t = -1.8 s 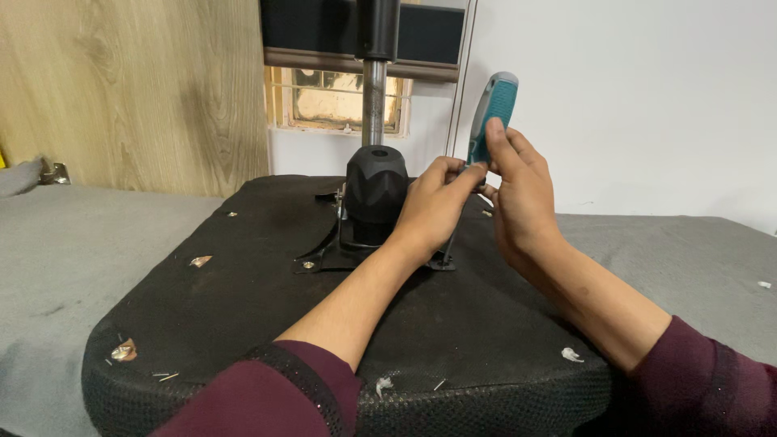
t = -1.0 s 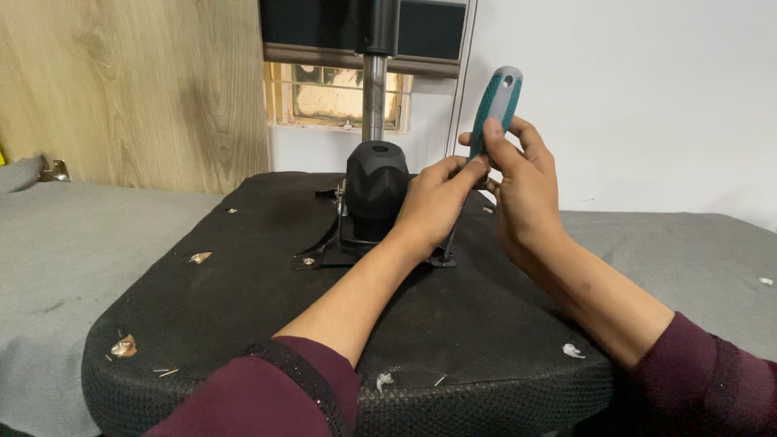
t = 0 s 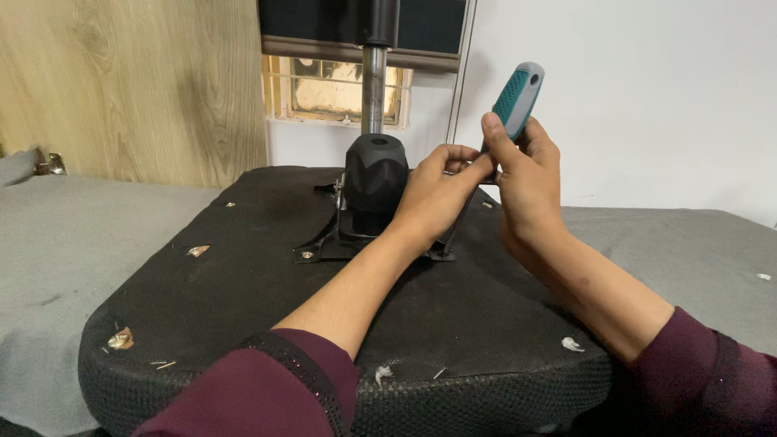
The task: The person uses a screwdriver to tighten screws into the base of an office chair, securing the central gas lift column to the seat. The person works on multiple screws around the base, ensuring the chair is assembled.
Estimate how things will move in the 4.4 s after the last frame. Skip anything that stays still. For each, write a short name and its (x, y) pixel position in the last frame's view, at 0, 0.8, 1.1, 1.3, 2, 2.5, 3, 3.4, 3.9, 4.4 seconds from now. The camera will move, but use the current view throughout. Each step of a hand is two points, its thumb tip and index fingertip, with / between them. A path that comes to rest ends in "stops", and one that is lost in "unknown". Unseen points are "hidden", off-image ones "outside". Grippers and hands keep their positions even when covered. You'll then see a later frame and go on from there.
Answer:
teal and gray screwdriver: (490, 144) (479, 140) (479, 142) (475, 141) (478, 142) (481, 145) (468, 147) (479, 146) stops
left hand: (489, 156)/(476, 165) (481, 154)/(483, 168) (477, 154)/(492, 164) (473, 146)/(485, 164) (482, 151)/(482, 163) (477, 152)/(486, 169) (482, 156)/(477, 170) (481, 152)/(478, 155) (488, 155)/(480, 164) (488, 158)/(477, 166)
right hand: (490, 115)/(486, 129) (494, 117)/(488, 109) (479, 121)/(480, 113) (482, 121)/(484, 109) (498, 121)/(490, 116) (494, 125)/(486, 121) (485, 129)/(499, 117) (490, 127)/(491, 121) (761, 71)/(756, 70) (763, 103)/outside

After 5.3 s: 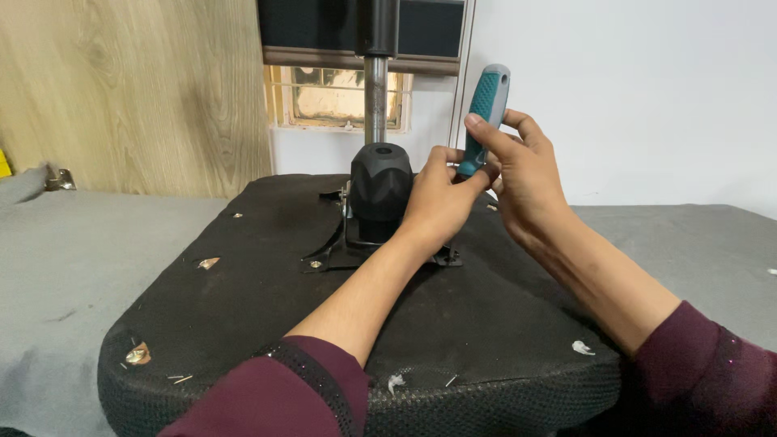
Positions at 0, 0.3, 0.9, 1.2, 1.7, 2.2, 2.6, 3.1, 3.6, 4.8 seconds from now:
left hand: (493, 167)/(465, 161) (469, 156)/(477, 159) (477, 164)/(486, 179) (473, 155)/(485, 163) (461, 158)/(481, 173) (480, 168)/(470, 156) (475, 165)/(483, 167) (480, 165)/(479, 162) (464, 149)/(484, 161) (486, 172)/(467, 153)
right hand: (477, 123)/(486, 115) (485, 125)/(473, 128) (477, 128)/(488, 115) (479, 129)/(477, 118) (488, 128)/(467, 130) (486, 128)/(473, 134) (492, 127)/(485, 121) (497, 124)/(489, 116) (491, 127)/(476, 122) (511, 111)/(484, 118)

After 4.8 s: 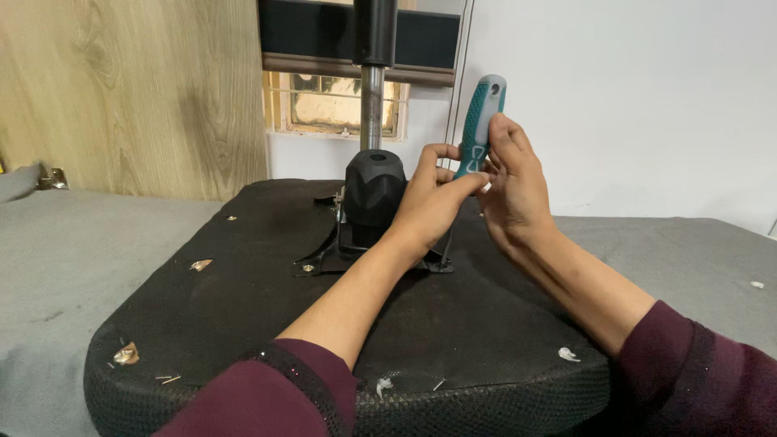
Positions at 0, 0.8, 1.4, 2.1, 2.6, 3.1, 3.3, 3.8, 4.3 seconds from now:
teal and gray screwdriver: (474, 157) (473, 156) (470, 156) (467, 154) (454, 154) (468, 155) (468, 154) (473, 158) (474, 158)
left hand: (479, 177)/(461, 157) (468, 153)/(479, 177) (466, 158)/(473, 174) (472, 161)/(456, 174) (476, 160)/(455, 168) (467, 161)/(474, 174) (471, 169)/(457, 166) (473, 167)/(470, 173) (473, 167)/(462, 171)
right hand: (504, 117)/(478, 124) (503, 124)/(470, 135) (497, 124)/(464, 140) (479, 130)/(463, 136) (477, 128)/(457, 132) (489, 121)/(451, 145) (473, 128)/(448, 132) (474, 130)/(449, 131) (483, 128)/(453, 132)

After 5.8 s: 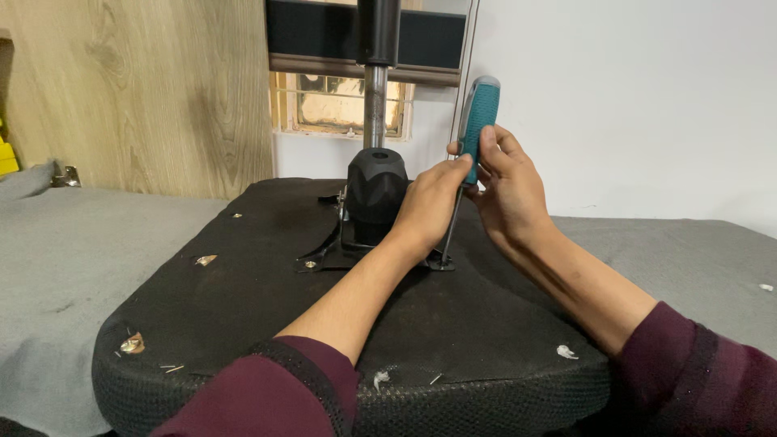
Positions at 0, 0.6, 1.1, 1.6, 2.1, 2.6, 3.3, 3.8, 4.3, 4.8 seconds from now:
teal and gray screwdriver: (470, 155) (471, 153) (475, 156) (473, 159) (485, 161) stops
left hand: (467, 154)/(475, 169) (471, 160)/(468, 177) (480, 168)/(466, 176) (482, 171)/(468, 178) (485, 175)/(480, 179) (485, 169)/(471, 171) (483, 164)/(480, 174) (472, 165)/(476, 171) (490, 167)/(477, 176) (486, 167)/(473, 168)
right hand: (493, 130)/(470, 137) (488, 122)/(468, 140) (487, 138)/(470, 130) (484, 134)/(469, 135) (504, 132)/(484, 126) (499, 122)/(481, 127) (509, 128)/(489, 121) (501, 125)/(482, 124) (496, 122)/(483, 127) (500, 125)/(493, 114)

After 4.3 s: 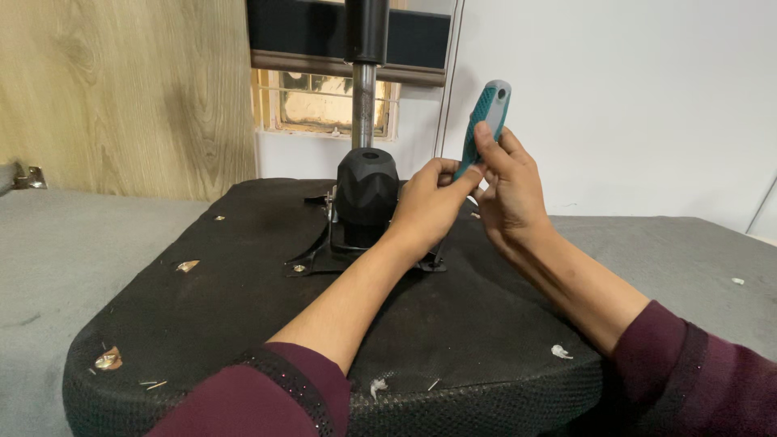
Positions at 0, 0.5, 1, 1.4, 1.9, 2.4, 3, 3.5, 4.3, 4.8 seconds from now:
left hand: (477, 166)/(464, 175) (473, 166)/(461, 167) (464, 167)/(469, 172) (461, 163)/(468, 173) (472, 165)/(458, 172) (467, 159)/(463, 168) (456, 155)/(467, 170) (465, 160)/(474, 179) (463, 151)/(477, 163) (459, 154)/(466, 170)
right hand: (484, 120)/(470, 125) (487, 123)/(480, 112) (498, 123)/(482, 118) (488, 127)/(471, 125) (477, 132)/(462, 134) (476, 125)/(459, 124) (487, 122)/(471, 131) (489, 124)/(468, 123) (496, 127)/(469, 135) (494, 127)/(461, 136)

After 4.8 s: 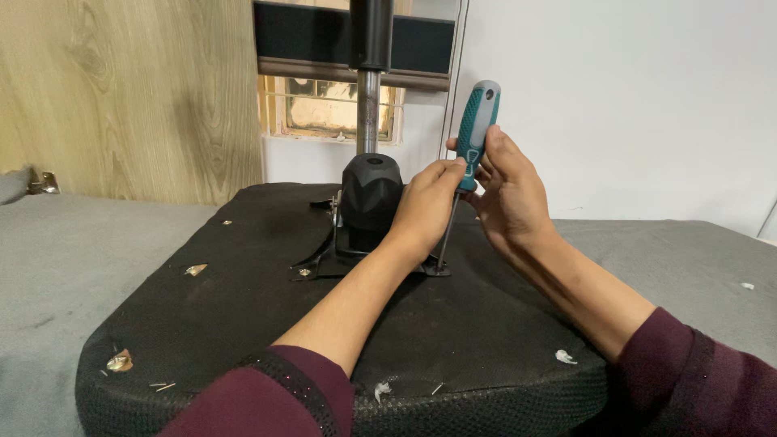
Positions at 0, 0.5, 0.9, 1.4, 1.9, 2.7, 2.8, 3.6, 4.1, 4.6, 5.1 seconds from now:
left hand: (463, 158)/(470, 173) (472, 164)/(465, 173) (482, 172)/(459, 167) (461, 164)/(471, 165) (470, 174)/(473, 177) (473, 167)/(468, 162) (487, 181)/(470, 169) (481, 169)/(475, 174) (482, 175)/(469, 169) (479, 169)/(474, 169) (474, 164)/(475, 178)
right hand: (498, 131)/(465, 140) (480, 129)/(460, 131) (485, 129)/(460, 129) (488, 130)/(467, 145) (495, 127)/(470, 123) (516, 128)/(487, 124) (501, 122)/(475, 121) (506, 128)/(474, 138) (500, 125)/(468, 127) (504, 122)/(475, 121) (501, 120)/(470, 136)

